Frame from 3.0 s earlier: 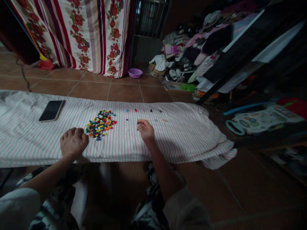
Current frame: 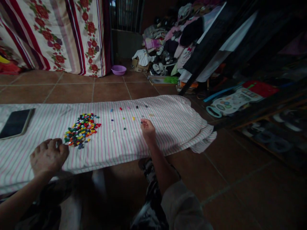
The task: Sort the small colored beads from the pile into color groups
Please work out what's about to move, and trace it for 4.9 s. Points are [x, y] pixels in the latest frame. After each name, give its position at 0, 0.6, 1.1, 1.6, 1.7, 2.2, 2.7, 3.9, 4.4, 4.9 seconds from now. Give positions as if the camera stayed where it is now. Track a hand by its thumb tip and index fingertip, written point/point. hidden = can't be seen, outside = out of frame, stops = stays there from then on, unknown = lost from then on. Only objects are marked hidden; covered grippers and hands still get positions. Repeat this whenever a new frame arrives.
right hand: [142, 125]/[141, 121] [148, 116]/[146, 110] [151, 107]/[147, 104] [149, 106]/[146, 104] [151, 105]/[148, 103] [110, 125]/[106, 123] [90, 137]/[84, 134] [90, 133]/[86, 132] [93, 134]/[87, 135] [90, 136]/[81, 134]

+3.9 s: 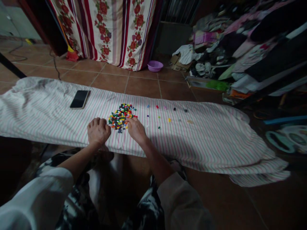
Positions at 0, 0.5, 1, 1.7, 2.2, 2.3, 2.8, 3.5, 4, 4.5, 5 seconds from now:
right hand: [129, 123]/[125, 121] [130, 125]/[124, 123] [127, 125]/[120, 121] [126, 122]/[120, 119] [124, 120]/[120, 118] [125, 120]/[120, 117] [123, 119]/[120, 117] [123, 118]/[120, 116] [124, 117]/[121, 115] stops

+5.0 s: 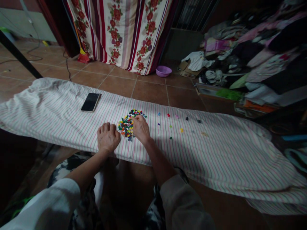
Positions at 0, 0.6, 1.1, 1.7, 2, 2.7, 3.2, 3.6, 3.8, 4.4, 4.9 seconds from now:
right hand: [135, 123]/[130, 119] [134, 122]/[131, 121] [135, 118]/[133, 119] [133, 118]/[131, 120] [133, 117]/[132, 120] [142, 122]/[139, 120] [128, 125]/[128, 124] [129, 125]/[128, 125] stops

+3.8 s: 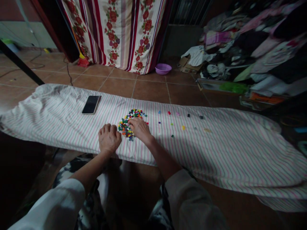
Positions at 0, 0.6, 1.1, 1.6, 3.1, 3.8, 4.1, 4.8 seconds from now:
right hand: [131, 125]/[128, 125] [131, 124]/[130, 124] [130, 123]/[129, 123] [143, 125]/[140, 124] [173, 139]/[170, 135] [172, 139]/[171, 137] [173, 140]/[172, 134] [148, 140]/[143, 139]

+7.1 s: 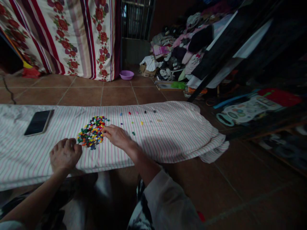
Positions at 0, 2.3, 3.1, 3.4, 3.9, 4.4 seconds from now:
right hand: [104, 134]/[102, 133] [159, 113]/[157, 112] [126, 128]/[123, 127] [107, 139]/[104, 138] [102, 136]/[98, 136] [99, 140]/[99, 140]

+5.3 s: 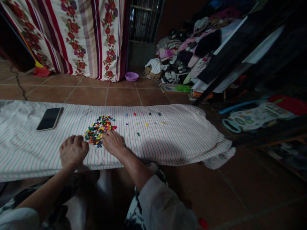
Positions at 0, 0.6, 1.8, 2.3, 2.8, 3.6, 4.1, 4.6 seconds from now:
right hand: [104, 139]/[103, 139] [106, 134]/[103, 132] [131, 116]/[128, 113] [117, 122]/[113, 123] [112, 129]/[105, 125] [107, 127]/[103, 127] [105, 123]/[104, 125] unknown

